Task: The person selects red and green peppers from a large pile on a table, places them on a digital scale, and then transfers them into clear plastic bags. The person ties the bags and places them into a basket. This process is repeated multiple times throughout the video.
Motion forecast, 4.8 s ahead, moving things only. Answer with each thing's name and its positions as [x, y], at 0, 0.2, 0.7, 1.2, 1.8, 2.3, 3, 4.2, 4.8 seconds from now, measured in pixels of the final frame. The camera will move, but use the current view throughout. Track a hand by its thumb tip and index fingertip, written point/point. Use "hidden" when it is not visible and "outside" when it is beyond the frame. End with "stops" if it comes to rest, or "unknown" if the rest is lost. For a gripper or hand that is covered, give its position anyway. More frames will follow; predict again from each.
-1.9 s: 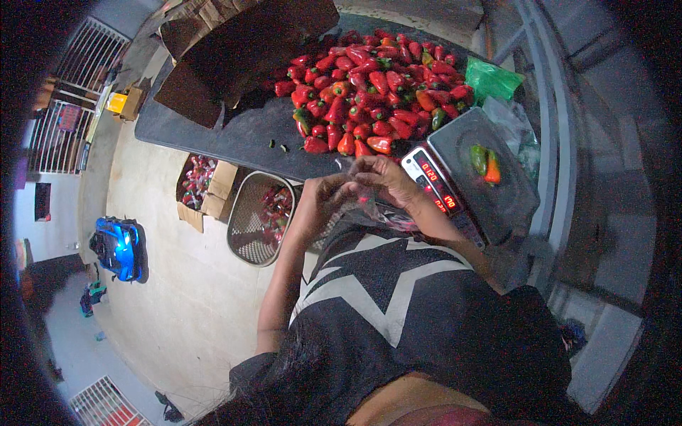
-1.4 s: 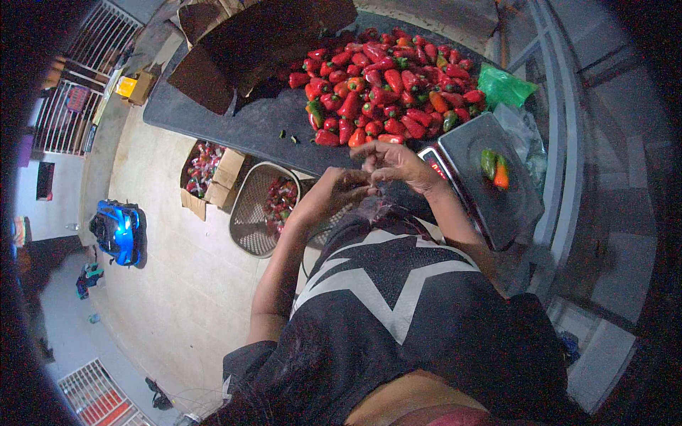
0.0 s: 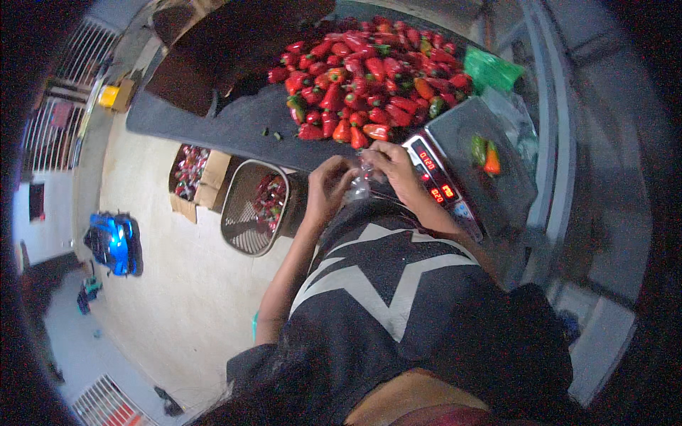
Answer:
clear plastic bag: [363, 181] [360, 180] [348, 181] [360, 181] [355, 176] [388, 199] [369, 156] [379, 115] [390, 120]
orange and green pepper: [491, 159] [491, 159] [491, 159] [491, 159] [491, 159] [491, 159] [508, 151] [393, 121] [397, 112]
left hand: [354, 172]/[348, 173] [349, 167]/[344, 172] [337, 157]/[339, 164] [335, 175]/[342, 180] [314, 155]/[323, 159] [364, 192]/[363, 182] [346, 160]/[348, 148] [387, 153]/[383, 141] [378, 154]/[378, 139]
right hand: [364, 154]/[366, 162] [362, 156]/[363, 162] [350, 179]/[346, 177] [381, 146]/[370, 149] [372, 163]/[367, 172] [397, 164]/[394, 160] [517, 160]/[506, 148] [408, 125]/[393, 122] [414, 115]/[397, 107]

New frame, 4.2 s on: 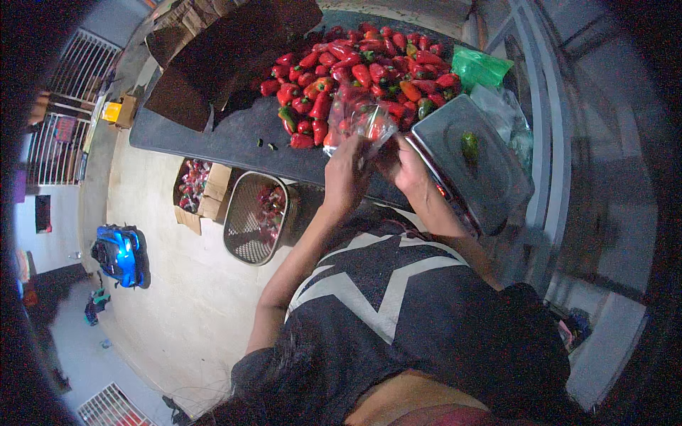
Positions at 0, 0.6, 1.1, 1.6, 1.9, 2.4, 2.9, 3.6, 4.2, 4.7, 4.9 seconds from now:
clear plastic bag: [360, 119] [372, 123] [367, 142] [367, 164] [379, 175] [376, 177] [374, 173] [365, 173] [358, 173] [363, 170] [361, 150]
orange and green pepper: [375, 125] [377, 115] [368, 150] [381, 168] [387, 176] [376, 181] [370, 173] hidden hidden [368, 168] [366, 170]
green pepper: [470, 148] [470, 148] [470, 148] [470, 148] [470, 148] [470, 148] [470, 148] [372, 171] [354, 181] [358, 188] [350, 175]
left hand: [368, 155]/[364, 144] [362, 158]/[361, 143] [364, 131]/[361, 116] [353, 175]/[345, 156] [368, 182]/[369, 175] [364, 182]/[367, 180] [357, 169]/[354, 157] [355, 166]/[349, 160] [342, 161]/[338, 152] [369, 174]/[368, 164] [365, 138]/[368, 136]
right hand: [391, 127]/[376, 125] [395, 117]/[379, 110] [362, 145]/[359, 128] [369, 172]/[372, 168] [380, 182]/[388, 178] [374, 178]/[382, 168] [393, 168]/[392, 160] [373, 178]/[368, 162] [356, 159]/[353, 154] [361, 154]/[358, 148] [373, 138]/[363, 101]

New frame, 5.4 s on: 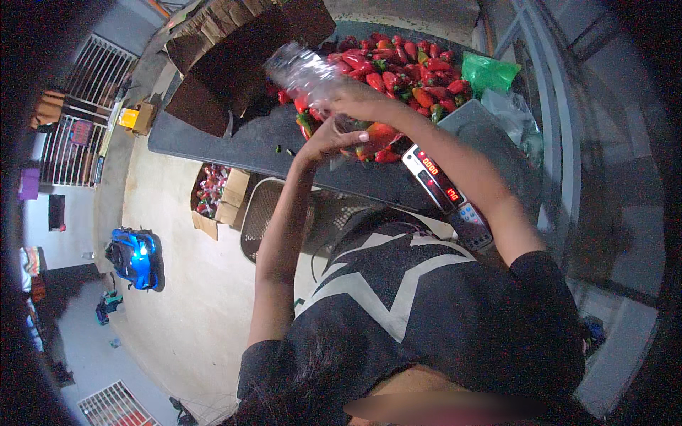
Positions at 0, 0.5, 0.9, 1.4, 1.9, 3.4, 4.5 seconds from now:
clear plastic bag: [341, 106] [351, 114] [364, 100] [372, 111] [371, 133] [354, 134] [363, 120]
orange and green pepper: [378, 136] [378, 137] [377, 125] [398, 148] [385, 155] hidden hidden
green pepper: [360, 150] [364, 151] [367, 152] [371, 153] hidden [358, 130] hidden
left hand: [365, 135]/[355, 110] [363, 106]/[375, 108] [358, 100]/[374, 100] [376, 108]/[383, 130] [372, 146]/[374, 160] [345, 130]/[339, 128] [356, 109]/[350, 93]
right hand: [319, 108]/[312, 99] [322, 103]/[325, 97] [337, 85]/[336, 89] [342, 54]/[342, 50] [358, 127]/[343, 114] [362, 152]/[363, 150] [385, 120]/[388, 135]

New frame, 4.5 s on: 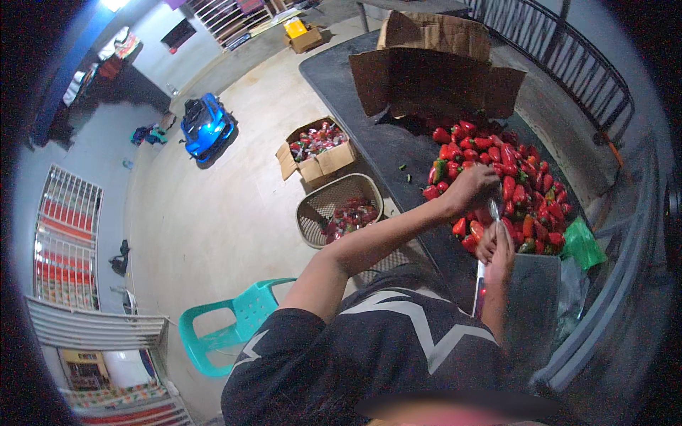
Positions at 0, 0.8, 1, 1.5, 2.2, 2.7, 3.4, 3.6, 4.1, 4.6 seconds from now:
clear plastic bag: [489, 210] [485, 219] [489, 238] [490, 214] [495, 222] [498, 249] [487, 237] [469, 242] [458, 249] [456, 251]
orange and green pepper: hidden hidden hidden hidden [497, 233] [489, 260] hidden hidden hidden hidden
green pepper: hidden [481, 223] [483, 245] [493, 217] [501, 210] [496, 222] [491, 237] [480, 243] [456, 256] [453, 258]
left hand: [491, 198]/[497, 184] [483, 209]/[486, 201] [486, 226]/[490, 216] [486, 205]/[483, 201] [491, 207]/[488, 203] [510, 240]/[510, 233] [479, 233]/[480, 228] [467, 240]/[467, 236] [461, 242]/[461, 240] [454, 249]/[460, 240]
right hand: [502, 224]/[495, 235] [494, 235]/[487, 238] [519, 230]/[522, 223] [478, 229]/[473, 235] [483, 235]/[473, 232] [523, 236]/[519, 234] [474, 244]/[475, 244] [474, 246]/[476, 246] [466, 235]/[463, 242] [463, 243]/[466, 242]

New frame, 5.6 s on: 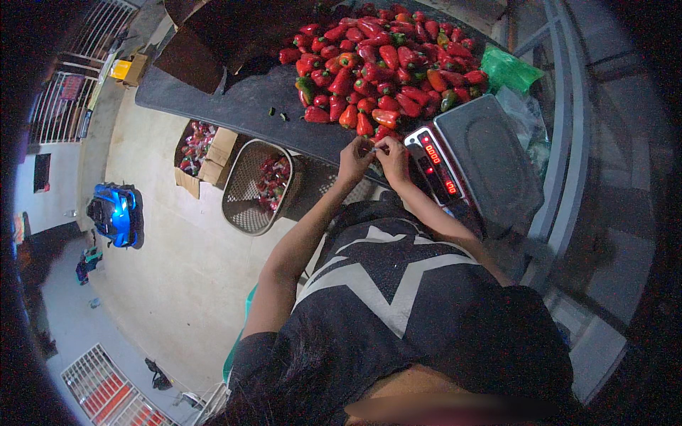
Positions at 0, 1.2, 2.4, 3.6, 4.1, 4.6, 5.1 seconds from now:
clear plastic bag: [375, 158] [381, 158] [383, 160] [268, 194] [258, 214] [266, 199] [266, 199]
green pepper: hidden [380, 164] hidden hidden [260, 217] hidden hidden
large red pepper: hidden hidden hidden hidden hidden [369, 27] [414, 14]
left hand: [374, 152]/[370, 143] [371, 143]/[369, 139] [380, 152]/[376, 142] [273, 195]/[271, 193] [248, 209]/[247, 211] [286, 288]/[285, 286] [276, 241]/[277, 240]
right hand: [379, 149]/[380, 145] [378, 142]/[380, 136] [383, 150]/[384, 142] [353, 147]/[360, 147] [398, 97]/[400, 99] [370, 35]/[375, 22] [403, 14]/[419, 6]

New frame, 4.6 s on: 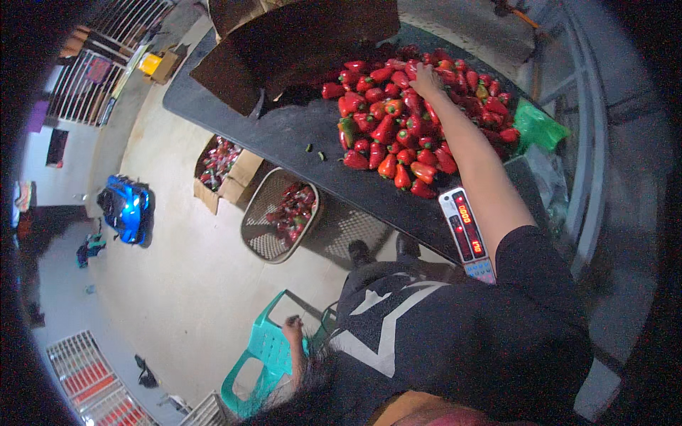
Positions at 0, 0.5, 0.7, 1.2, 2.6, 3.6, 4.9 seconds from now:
large red pepper: [413, 70] [461, 65] [503, 128] [514, 209] stops
dark red pepper: [423, 190] [423, 190] [423, 190] [423, 190] [425, 200] [518, 236] [527, 244]
small orange-red pepper: [402, 177] [402, 177] [402, 177] [402, 177] [394, 187] [400, 178] [515, 241]
left hand: [298, 319]/[297, 317] [296, 275]/[297, 274] [321, 221]/[321, 216] [390, 177]/[392, 165] [392, 199]/[394, 178] [403, 187]/[402, 171] [502, 240]/[519, 233]
right hand: [414, 79]/[420, 66] [452, 66]/[465, 56] [500, 131]/[499, 121] [506, 213]/[517, 198] [421, 204]/[431, 190] [532, 242]/[542, 238] [520, 243]/[535, 234]

